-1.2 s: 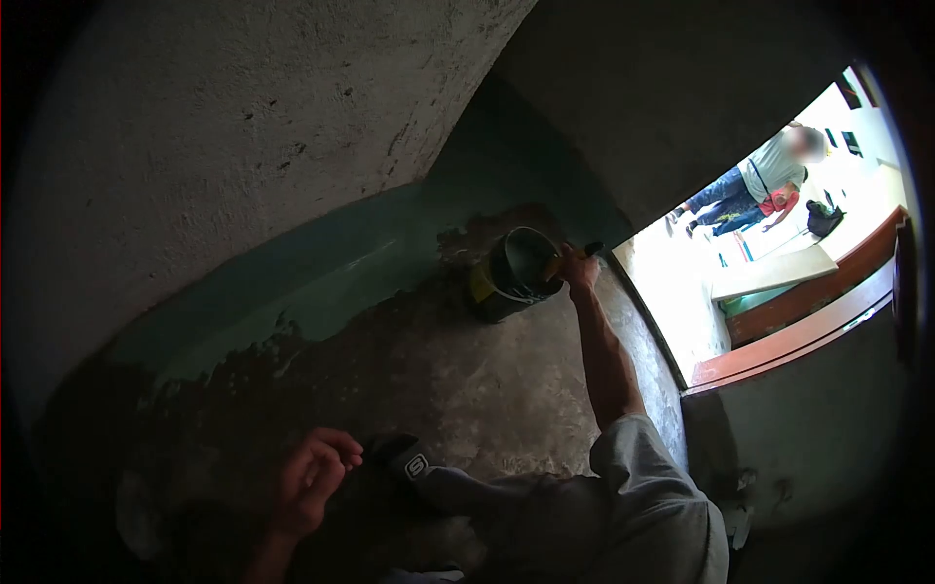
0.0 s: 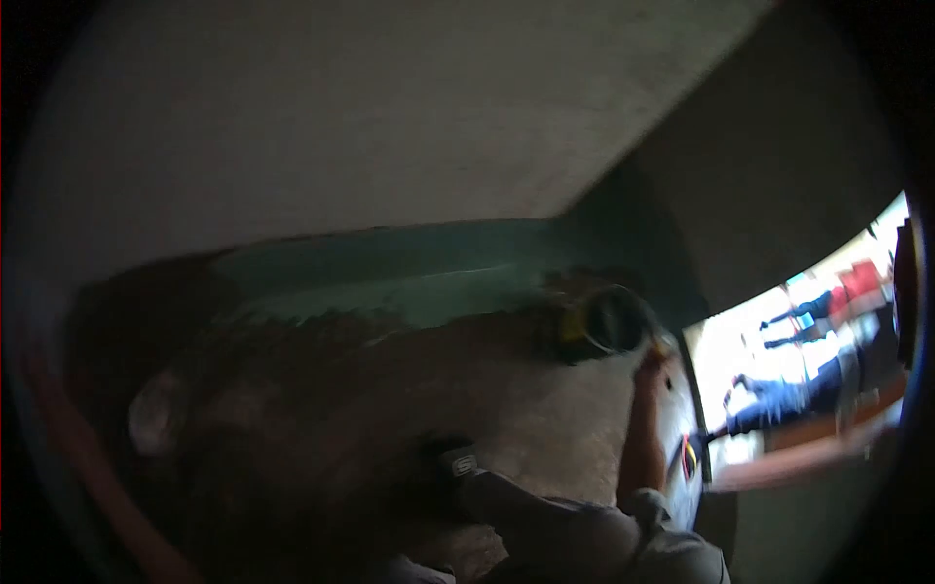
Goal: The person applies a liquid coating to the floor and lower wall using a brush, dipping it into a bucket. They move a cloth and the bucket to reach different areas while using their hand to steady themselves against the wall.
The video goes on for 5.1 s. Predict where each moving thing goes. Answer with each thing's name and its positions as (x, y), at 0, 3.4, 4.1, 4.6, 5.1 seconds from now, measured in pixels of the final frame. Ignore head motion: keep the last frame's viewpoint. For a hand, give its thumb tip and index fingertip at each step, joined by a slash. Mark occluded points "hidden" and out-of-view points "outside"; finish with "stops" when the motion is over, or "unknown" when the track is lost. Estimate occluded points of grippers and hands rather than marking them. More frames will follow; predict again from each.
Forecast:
yellow-handled paintbrush: (653, 339) hidden (394, 347) (657, 310) (624, 320)

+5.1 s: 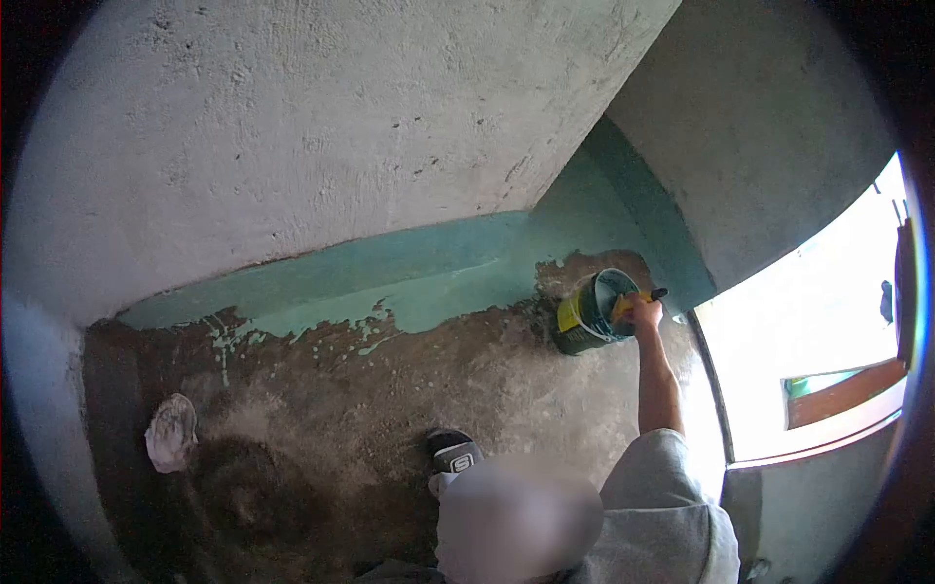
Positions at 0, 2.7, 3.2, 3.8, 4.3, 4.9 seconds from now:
yellow-handled paintbrush: (625, 304) hidden hidden (151, 378) (226, 355) (198, 365)

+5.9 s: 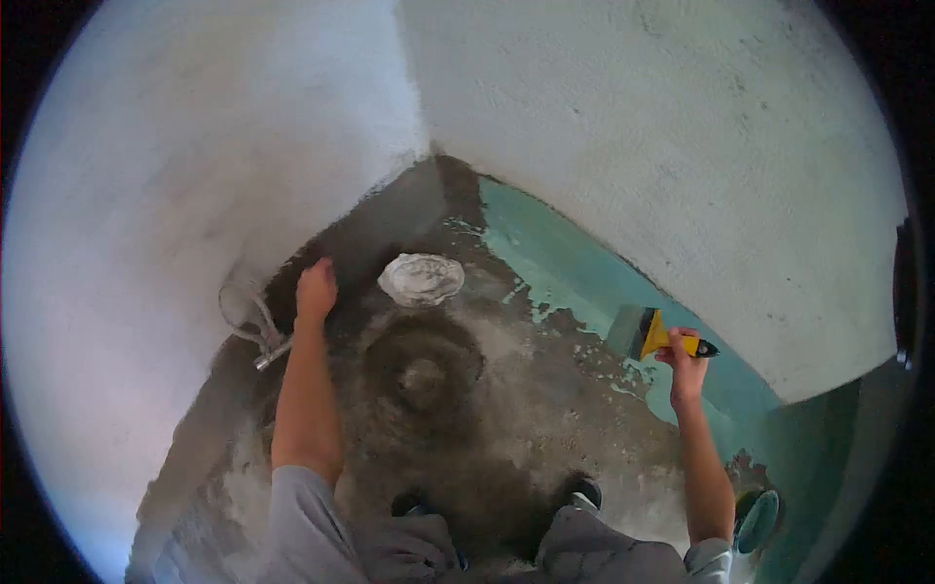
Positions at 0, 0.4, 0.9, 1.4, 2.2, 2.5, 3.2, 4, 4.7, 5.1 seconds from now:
yellow-handled paintbrush: (656, 336) (780, 458) (772, 528) (753, 538) (765, 521) (761, 461) (462, 233) (486, 214) (466, 207) (473, 224)
left hand: (327, 271)/(326, 259) (349, 268)/(345, 268) (361, 275)/(365, 273) (367, 272)/(371, 273) (361, 258)/(365, 257) (296, 211)/(286, 197) (226, 140)/(194, 130) (231, 139)/(199, 128) unknown
right hand: (676, 333)/(675, 335) (799, 469)/(794, 467) (794, 524)/(787, 534) (770, 549)/(766, 551) (745, 553)/(749, 541) (731, 494)/(739, 478) (473, 263)/(475, 252) (466, 241)/(483, 229) (453, 228)/(467, 221) (446, 236)/(466, 231)

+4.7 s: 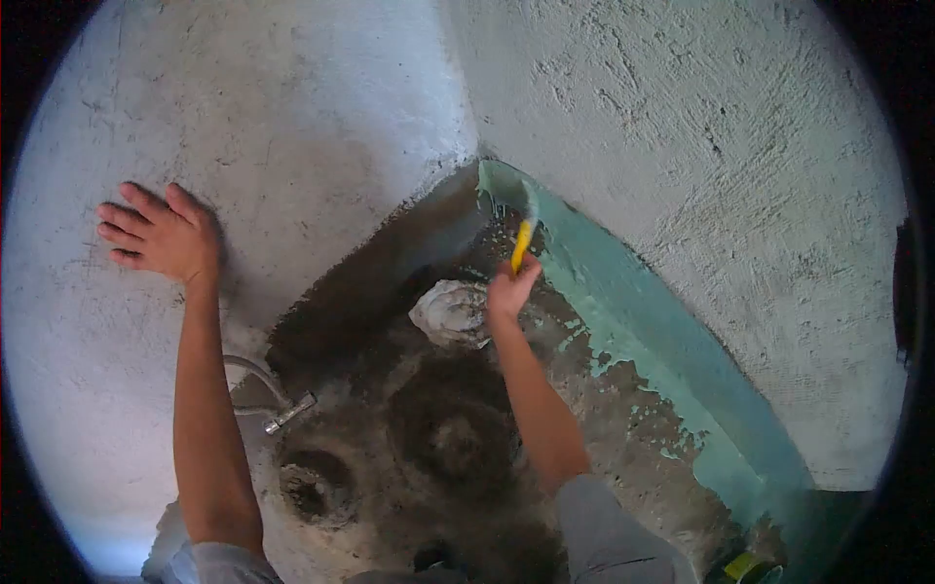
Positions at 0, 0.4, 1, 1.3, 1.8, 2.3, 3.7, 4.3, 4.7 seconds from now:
yellow-handled paintbrush: (524, 235) (534, 265) (513, 225) (547, 271) (477, 216) (546, 259) outside outside (758, 538)
right hand: (506, 263)/(524, 254) (497, 280)/(524, 274) (485, 252)/(507, 239) (507, 292)/(534, 287) (464, 248)/(479, 232) (521, 289)/(541, 278) outside unknown

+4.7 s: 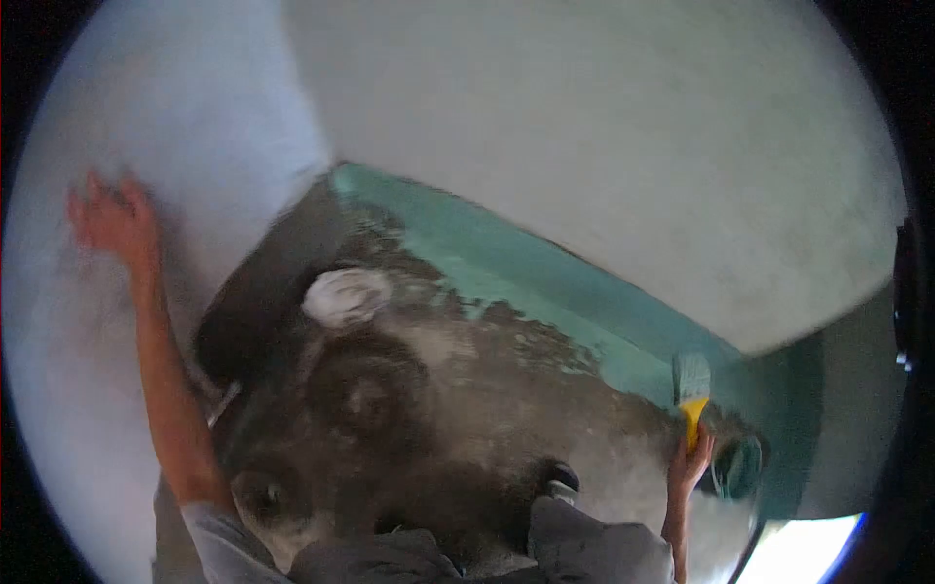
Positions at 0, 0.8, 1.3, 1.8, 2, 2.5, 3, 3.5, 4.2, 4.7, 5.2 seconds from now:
yellow-handled paintbrush: (692, 406) (363, 223) (405, 246) (362, 230) (351, 231) (404, 247) (355, 226) (363, 222) (349, 214) (384, 241) (372, 240)
left hand: (132, 175)/(97, 164) (86, 168)/(64, 152) (84, 168)/(64, 153) (88, 170)/(66, 155) (81, 174)/(59, 162) unknown
right hand: (685, 437)/(699, 423) (363, 243)/(369, 242) (393, 266)/(402, 261) (348, 247)/(362, 241) (343, 253)/(355, 242) (387, 265)/(399, 261) (347, 245)/(359, 236) (367, 237)/(371, 232) (355, 233)/(357, 226) (370, 252)/(380, 250) (354, 255)/(369, 248)

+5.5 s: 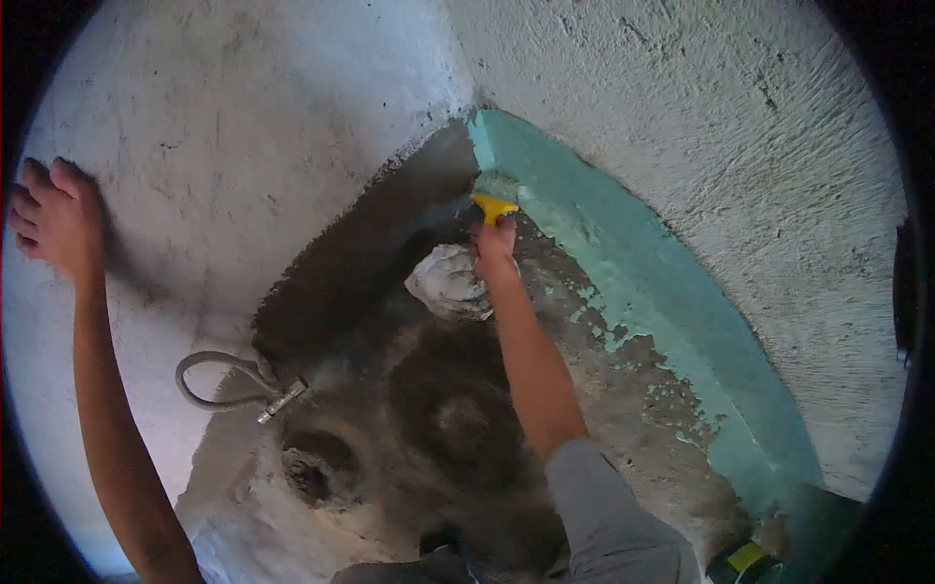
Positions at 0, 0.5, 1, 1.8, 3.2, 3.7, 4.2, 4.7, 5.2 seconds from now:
yellow-handled paintbrush: (494, 206) (497, 219) (481, 188) (479, 204) (751, 496) (739, 506) (694, 406) (761, 497) (729, 459)
right hand: (478, 224)/(495, 215) (486, 236)/(493, 232) (476, 218)/(477, 218) (484, 219)/(473, 218) (757, 508)/(746, 511) (728, 534)/(733, 522) (700, 437)/(706, 413) (757, 519)/(765, 504) (734, 483)/(741, 466)

